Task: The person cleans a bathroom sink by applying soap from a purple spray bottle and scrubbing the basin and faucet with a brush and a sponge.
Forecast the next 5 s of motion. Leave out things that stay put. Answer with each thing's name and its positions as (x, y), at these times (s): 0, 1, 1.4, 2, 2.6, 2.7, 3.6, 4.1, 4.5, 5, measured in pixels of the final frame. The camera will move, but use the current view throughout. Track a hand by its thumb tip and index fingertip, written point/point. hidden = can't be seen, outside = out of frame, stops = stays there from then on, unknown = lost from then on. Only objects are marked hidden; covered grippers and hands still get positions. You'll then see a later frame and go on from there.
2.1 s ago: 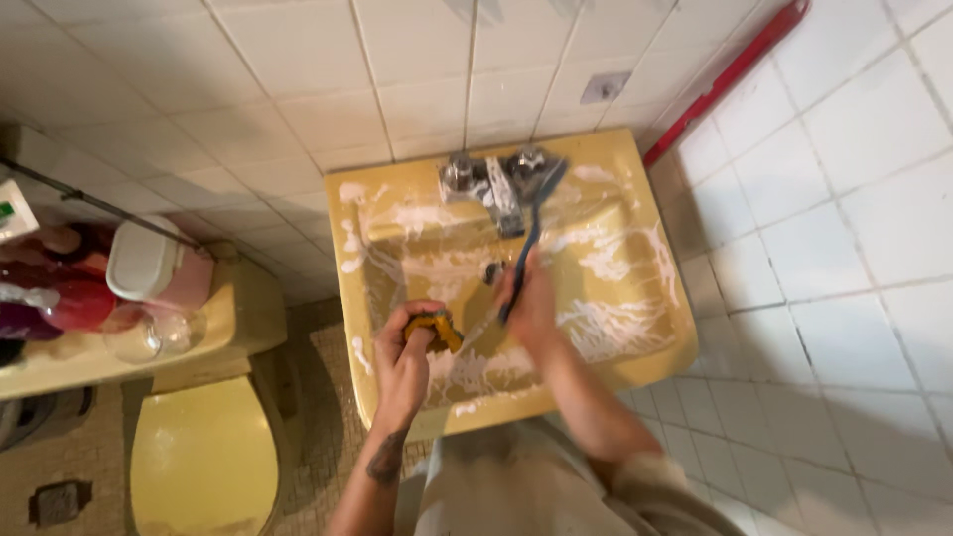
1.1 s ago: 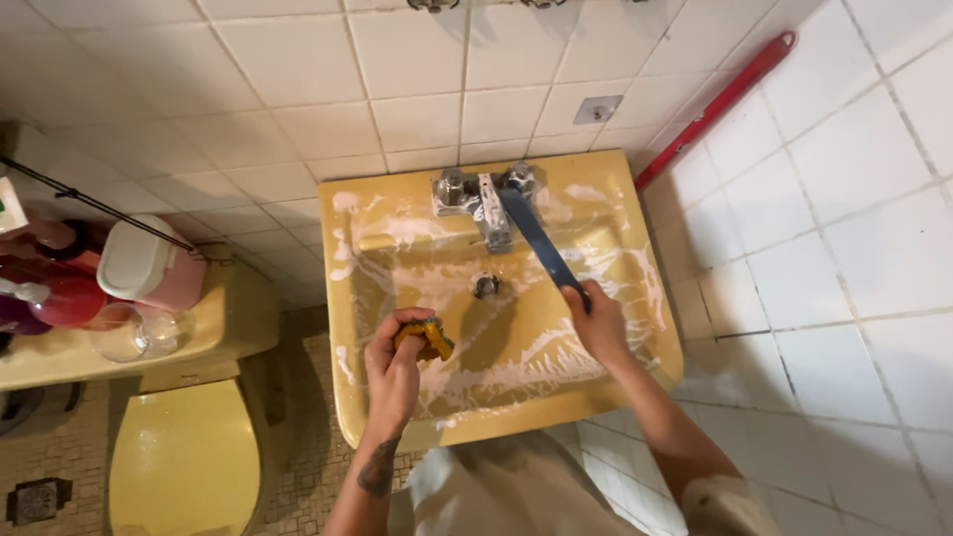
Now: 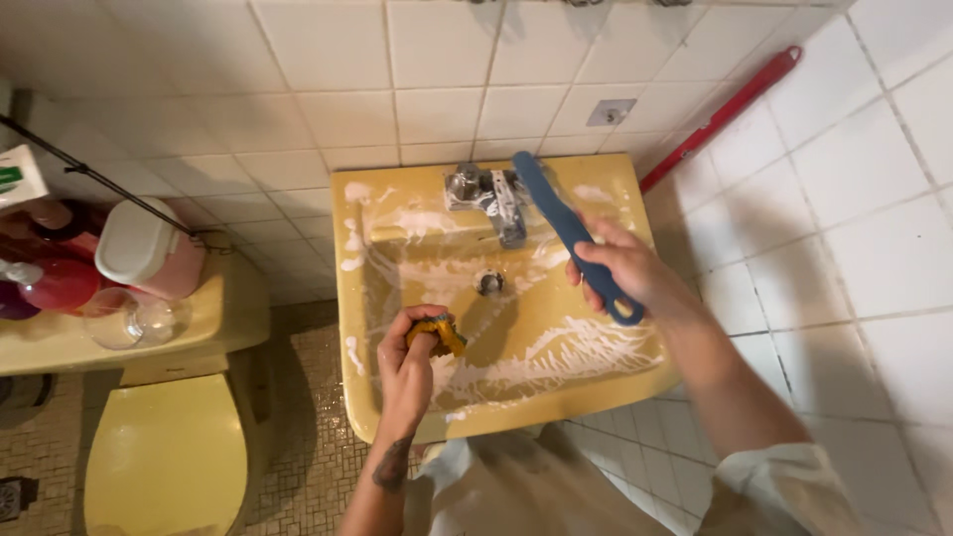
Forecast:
blue long-handled scrub brush: (575, 238) (529, 222) (560, 250) (569, 261) (487, 242) (483, 224) (460, 256) (452, 264) (473, 226) (502, 222)
yellow sponge: (436, 332) (381, 337) (398, 347) (444, 340) (411, 348) (407, 343) (389, 329) (364, 323) (363, 329) (378, 330)
left hand: (427, 332)/(441, 313) (368, 337)/(380, 317) (384, 346)/(396, 325) (438, 345)/(450, 324) (404, 348)/(419, 327) (397, 347)/(413, 327) (378, 331)/(395, 312) (352, 330)/(366, 309) (353, 329)/(366, 310) (368, 329)/(382, 310)
right hand: (585, 249)/(577, 217) (540, 242)/(538, 202) (567, 269)/(565, 230) (582, 284)/(578, 243) (486, 247)/(499, 216) (481, 245)/(496, 217) (458, 273)/(472, 245) (457, 287)/(459, 248) (480, 250)/(483, 212) (506, 240)/(509, 202)

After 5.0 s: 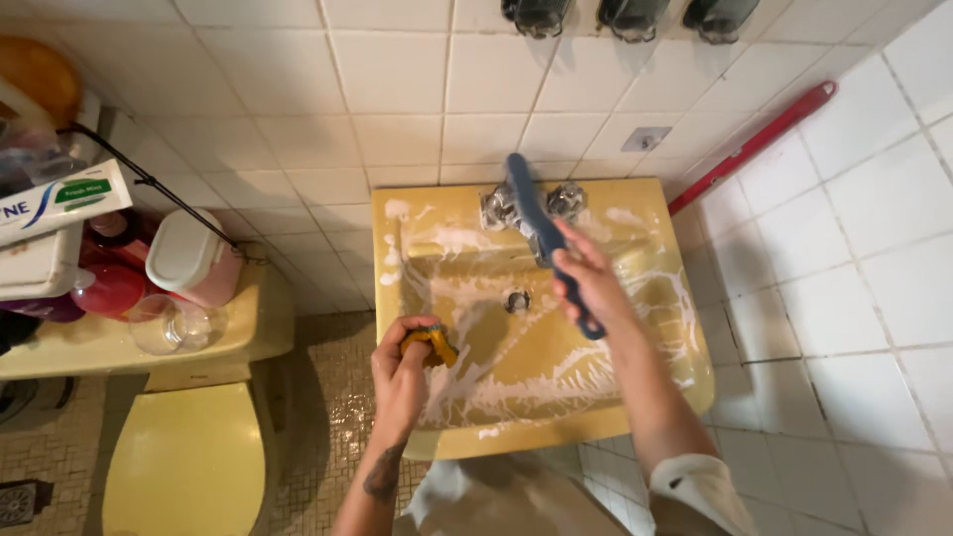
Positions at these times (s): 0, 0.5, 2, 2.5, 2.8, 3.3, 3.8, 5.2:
blue long-handled scrub brush: (552, 246) (589, 214) (573, 190) (612, 187) (625, 189) (623, 183) (644, 172) (625, 181)
yellow sponge: (430, 344) (417, 342) (476, 325) (480, 321) (478, 324) (487, 315) (479, 312) (480, 310)
left hand: (421, 343)/(434, 325) (406, 343)/(419, 323) (467, 324)/(480, 306) (467, 322)/(479, 305) (466, 320)/(476, 305) (475, 315)/(486, 300) (469, 311)/(478, 296) (469, 310)/(479, 294)
right hand: (557, 263)/(559, 227) (598, 225)/(601, 225) (577, 168)/(605, 195) (627, 165)/(653, 188) (638, 164)/(654, 187) (636, 159)/(654, 185) (646, 155)/(661, 180) (640, 162)/(657, 187)

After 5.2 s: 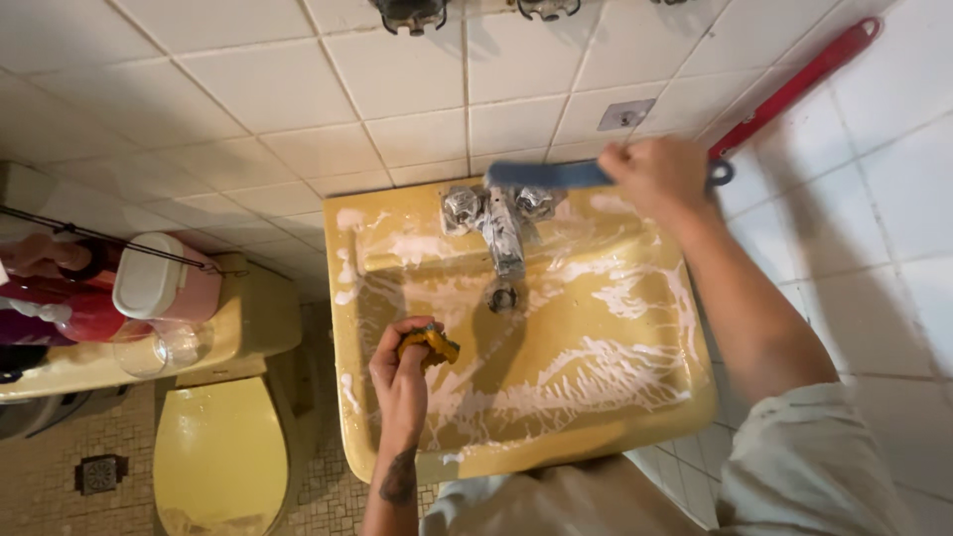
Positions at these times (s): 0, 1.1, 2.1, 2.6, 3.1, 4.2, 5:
blue long-handled scrub brush: (599, 173) (601, 175) (584, 264) (572, 286) (578, 276) (581, 253) (558, 257)
yellow sponge: (430, 344) (435, 348) (429, 343) (422, 347) (434, 347) (475, 317) (455, 333)
left hand: (418, 344)/(428, 325) (420, 347)/(431, 330) (417, 347)/(429, 327) (410, 346)/(424, 328) (423, 346)/(437, 326) (463, 319)/(479, 301) (447, 333)/(460, 314)
right hand: (612, 150)/(638, 176) (611, 149)/(636, 172) (600, 262)/(582, 290) (573, 279)/(572, 262) (581, 270)/(574, 256) (584, 263)/(581, 245) (559, 266)/(553, 247)

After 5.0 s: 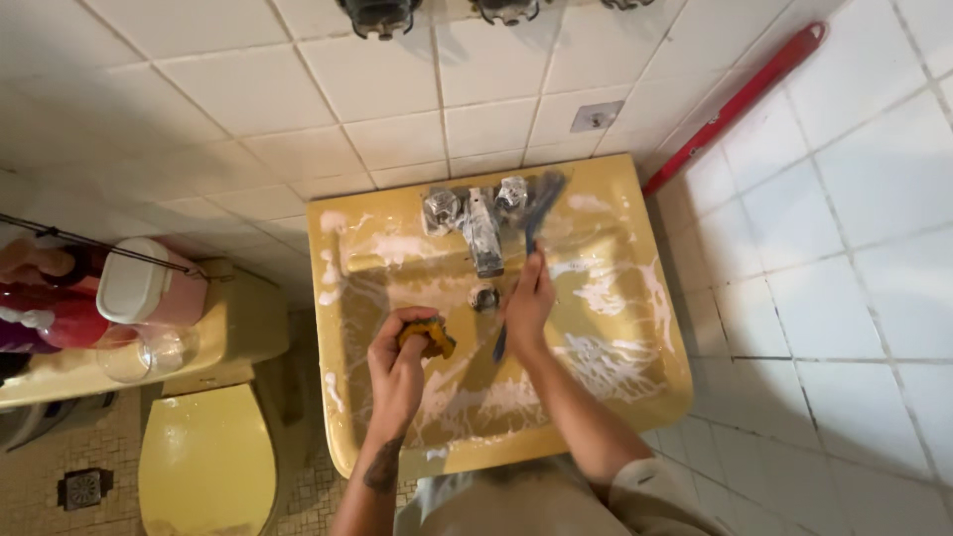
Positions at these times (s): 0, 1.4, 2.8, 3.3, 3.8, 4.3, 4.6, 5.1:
blue long-handled scrub brush: (529, 261) (539, 285) (534, 272) (550, 274) (567, 248) (554, 264) (560, 252) (556, 264)
left hand: (419, 336)/(432, 318) (524, 196)/(518, 186) (519, 195)/(508, 178) (521, 198)/(506, 177) (515, 201)/(519, 173) (512, 208)/(519, 183) (514, 213)/(516, 185) (517, 203)/(522, 184)
right hand: (529, 269)/(525, 252) (547, 277)/(536, 269) (543, 303)/(547, 273) (554, 302)/(557, 268) (575, 248)/(561, 241) (556, 258)/(554, 246) stops

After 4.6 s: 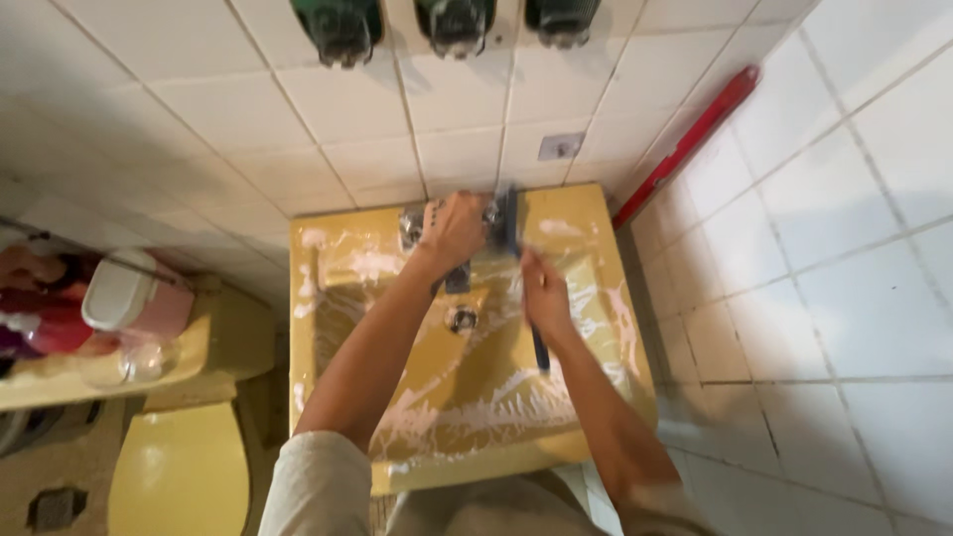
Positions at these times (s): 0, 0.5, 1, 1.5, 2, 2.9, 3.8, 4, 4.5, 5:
blue long-handled scrub brush: (524, 268) (520, 279) (529, 302) (565, 164) (525, 193) (502, 214) (486, 217) (516, 231) (495, 230) (510, 273)
left hand: (481, 229)/(484, 203) (482, 219)/(488, 201) (480, 224)/(485, 214) (503, 250)/(497, 213) (477, 286)/(461, 244) (407, 232)/(413, 216) (402, 229)/(406, 213) (400, 229)/(405, 212) (400, 233)/(405, 214) (397, 237)/(404, 230)
right hand: (526, 271)/(520, 262) (524, 273)/(519, 261) (533, 293)/(531, 280) (578, 161)/(576, 160) (525, 196)/(534, 189) (503, 220)/(517, 221) (500, 228)/(505, 232) (511, 239)/(514, 239) (506, 249)/(506, 248) (502, 270)/(493, 257)

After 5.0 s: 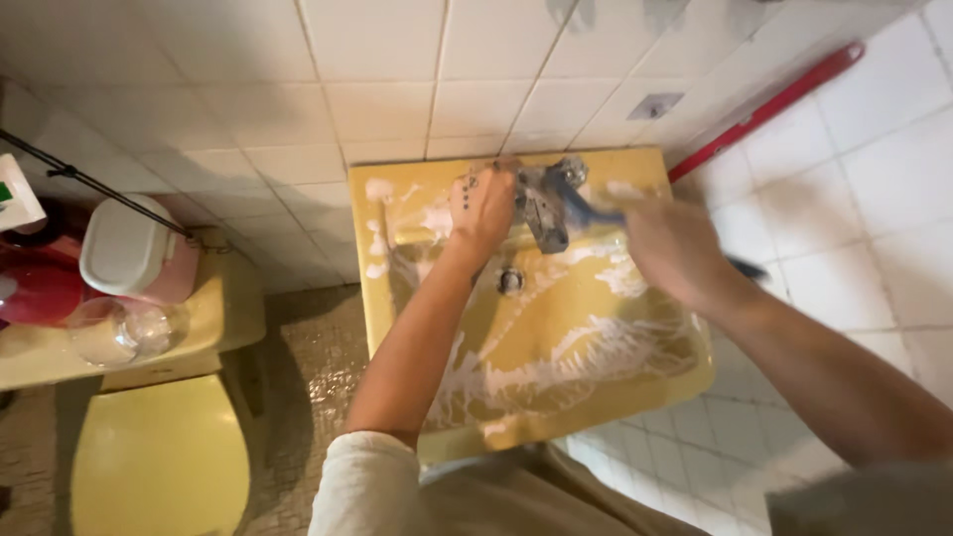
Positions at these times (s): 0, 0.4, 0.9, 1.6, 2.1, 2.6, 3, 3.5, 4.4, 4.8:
blue long-handled scrub brush: (637, 225) (618, 201) (593, 189) (593, 154) (600, 217) (493, 268) (451, 256) (455, 267) (539, 263) (519, 287)
left hand: (498, 189)/(504, 182) (496, 183)/(504, 175) (489, 179)/(499, 158) (494, 186)/(496, 159) (450, 208)/(437, 176) (527, 159)/(519, 146) (497, 163)/(499, 153) (496, 160)/(499, 158) (501, 175)/(514, 166) (487, 160)/(486, 127)
right hand: (632, 221)/(616, 209) (616, 207)/(618, 210) (598, 201)/(599, 199) (605, 158)/(610, 159) (590, 234)/(600, 238) (485, 281)/(492, 266) (436, 252)/(433, 267) (431, 248)/(421, 250) (528, 271)/(515, 282) (517, 286)/(512, 283)

